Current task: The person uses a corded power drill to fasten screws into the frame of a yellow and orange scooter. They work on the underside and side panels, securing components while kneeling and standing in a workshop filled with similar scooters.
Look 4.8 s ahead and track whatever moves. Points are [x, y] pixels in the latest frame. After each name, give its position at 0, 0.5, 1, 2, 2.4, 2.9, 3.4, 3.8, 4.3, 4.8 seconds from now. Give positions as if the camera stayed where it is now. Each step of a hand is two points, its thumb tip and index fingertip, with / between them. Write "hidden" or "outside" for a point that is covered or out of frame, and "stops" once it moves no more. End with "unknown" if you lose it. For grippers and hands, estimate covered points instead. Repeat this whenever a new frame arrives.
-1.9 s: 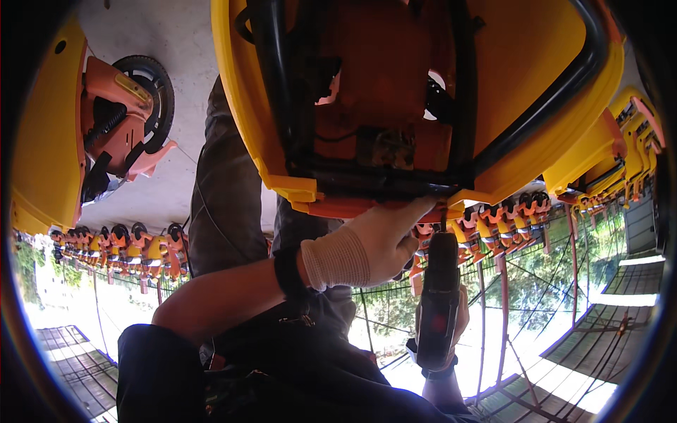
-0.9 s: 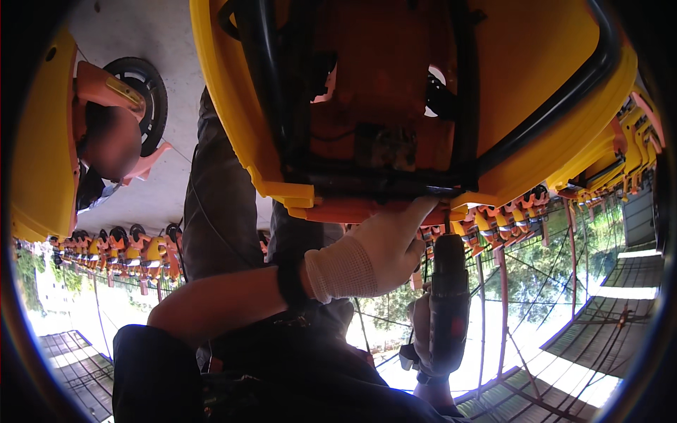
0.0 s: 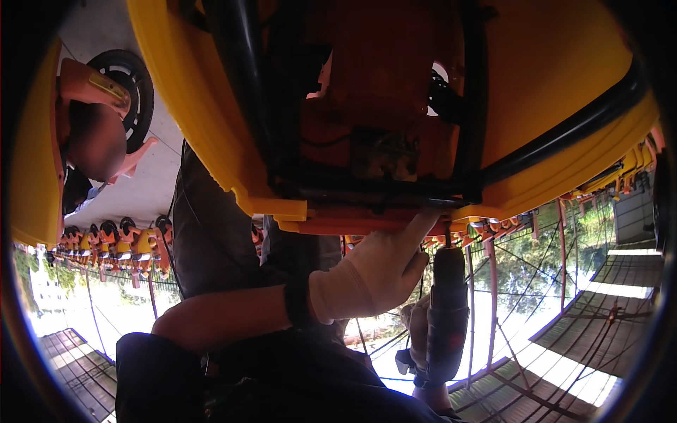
dark gray power drill: [447, 312] [446, 312] [446, 309] [438, 351] [431, 342] [428, 331] [446, 323] [465, 357] [484, 405] [518, 417]
left hand: [417, 261]/[430, 208] [417, 261]/[431, 206] [404, 259]/[414, 213] [380, 334]/[391, 318] [379, 371]/[384, 357] [391, 368]/[387, 359] [402, 379]/[406, 365] [390, 398]/[394, 385] outside/[373, 420] outside/[402, 410]
right hand: [420, 305]/[420, 309] [425, 312]/[426, 309] [476, 306]/[482, 283] [406, 363]/[410, 361] [402, 355]/[411, 344] [399, 342]/[413, 329] [417, 333]/[431, 319] [432, 364]/[456, 353] [446, 408]/[480, 402] [487, 418]/[527, 415]

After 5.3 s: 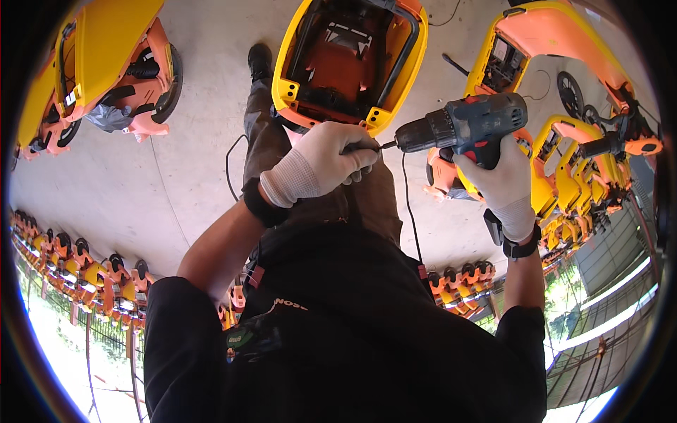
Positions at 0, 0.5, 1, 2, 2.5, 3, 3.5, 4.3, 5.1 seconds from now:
dark gray power drill: [468, 124] [456, 126] [454, 121] [412, 102] [427, 90] [428, 69] [456, 117] [368, 71] [347, 70]
left hand: [371, 156]/[371, 157] [362, 154]/[364, 157] [364, 154]/[363, 155] [344, 151]/[345, 153] [310, 121]/[319, 122] [279, 97]/[287, 98] [364, 116]/[360, 126] [365, 107]/[353, 102] [349, 109]/[329, 94]
right hand: [461, 159]/[483, 136] [449, 158]/[470, 141] [450, 155]/[472, 130] [419, 131]/[435, 113] [425, 121]/[444, 108] [431, 102]/[446, 92] [442, 135]/[437, 138] [420, 149]/[418, 144] [351, 77]/[346, 79]

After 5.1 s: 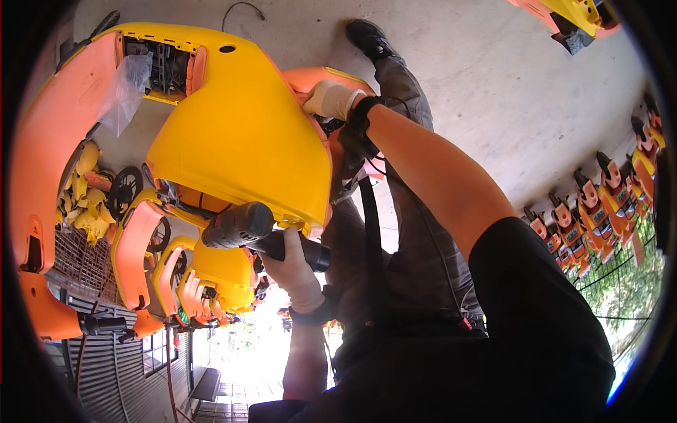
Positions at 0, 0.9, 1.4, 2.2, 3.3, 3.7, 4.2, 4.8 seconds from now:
dark gray power drill: [241, 225] [252, 261] [255, 266] [259, 271] [246, 258] [241, 253] stops
left hand: [284, 227]/[272, 225] [306, 249]/[274, 242] [313, 245]/[295, 247] [314, 252]/[284, 248] [310, 244]/[284, 244] [300, 242]/[266, 239] [302, 241]/[273, 237] [304, 237]/[274, 237]
right hand: [303, 109]/[309, 108] [262, 45]/[267, 51] [256, 44]/[256, 53] [251, 53]/[254, 55] [315, 103]/[322, 111] [333, 148]/[331, 150] stops

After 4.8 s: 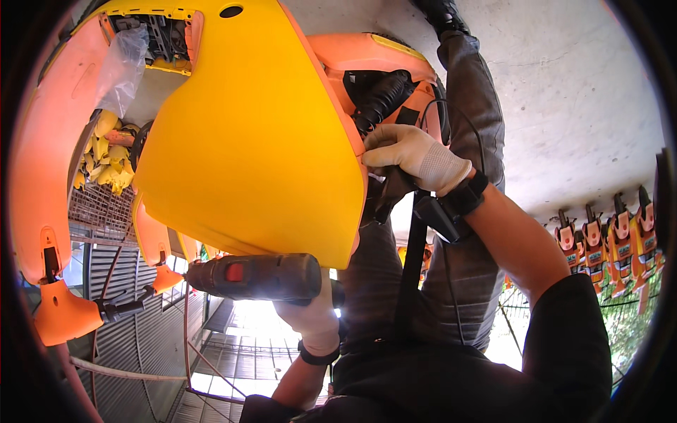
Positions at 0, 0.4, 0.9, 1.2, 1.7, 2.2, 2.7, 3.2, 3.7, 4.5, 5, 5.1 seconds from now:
dark gray power drill: [255, 277] [257, 278] [271, 282] [275, 299] [269, 301] [269, 306] [269, 304] [265, 273] [453, 287] [516, 309] [508, 298] [507, 297]
left hand: [321, 265]/[287, 260] [322, 263]/[290, 259] [334, 271]/[295, 261] [345, 285]/[296, 274] [336, 284]/[292, 278] [335, 287]/[294, 280] [335, 284]/[308, 273] [322, 281]/[284, 264] [426, 327]/[408, 289] [348, 271]/[364, 267] [351, 280]/[368, 269] [353, 281]/[369, 272]
right hand: [367, 159]/[366, 156] [369, 157]/[368, 158] outside/[326, 5] outside/[278, 2] outside outside outside/[286, 1] [359, 20]/[360, 8] [400, 366]/[393, 304] [507, 329]/[493, 347] [501, 318]/[488, 336] [502, 316]/[487, 335]

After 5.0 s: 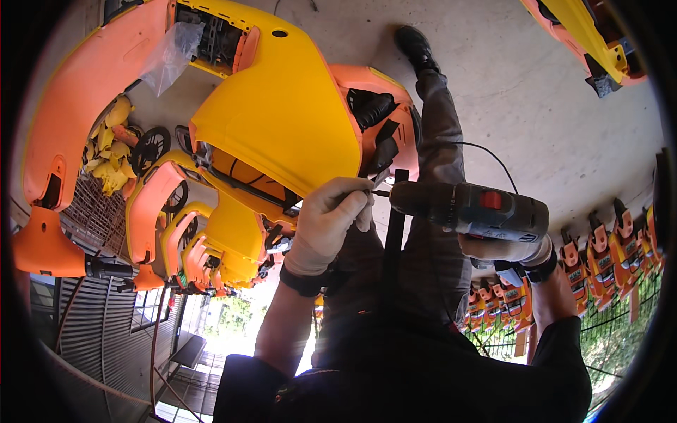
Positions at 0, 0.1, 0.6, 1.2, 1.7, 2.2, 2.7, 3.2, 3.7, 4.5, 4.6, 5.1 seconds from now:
dark gray power drill: [474, 209] [473, 210] [476, 218] [461, 160] [431, 132] [425, 131] [425, 130] [422, 127] [420, 125] [432, 105] [457, 74] [495, 45]
left hand: [358, 192]/[369, 188] [359, 193]/[370, 191] [370, 192]/[377, 202] [377, 157]/[385, 151] [373, 152]/[376, 143] [374, 153]/[376, 144] [307, 194]/[291, 194] [301, 184]/[301, 190] [304, 182]/[305, 187] [309, 181]/[308, 183] [311, 182]/[308, 181] [440, 89]/[426, 74]
right hand: [475, 235]/[467, 241] [475, 234]/[466, 242] [475, 245]/[475, 223] [461, 195]/[451, 175] [436, 167]/[423, 156] [430, 167]/[418, 156] [429, 166]/[421, 161] [429, 163]/[416, 151] [428, 162]/[421, 156] [452, 125]/[435, 109] [465, 102]/[454, 88] [486, 67]/[486, 60]

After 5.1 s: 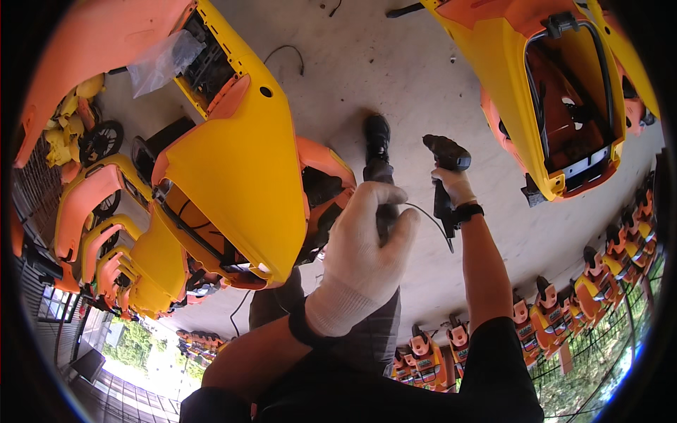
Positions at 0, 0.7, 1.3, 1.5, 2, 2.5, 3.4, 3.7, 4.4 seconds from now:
dark gray power drill: [449, 154] [438, 114] [435, 116] [434, 113] [451, 150] [457, 311] [342, 362] [309, 338] [270, 319]
left hand: [398, 207]/[390, 192] [370, 73]/[366, 74] [373, 64]/[368, 64] [383, 81]/[379, 82] [472, 165]/[469, 164] [360, 334]/[361, 331] [296, 365]/[299, 358] [270, 348]/[276, 342] [243, 325]/[249, 321]
right hand: [434, 172]/[436, 166] [428, 127]/[430, 126] [428, 130]/[428, 128] [427, 129]/[428, 130] [443, 168]/[445, 168] [437, 323]/[441, 316] [358, 384]/[369, 366] [327, 367]/[339, 344] [286, 351]/[298, 337]

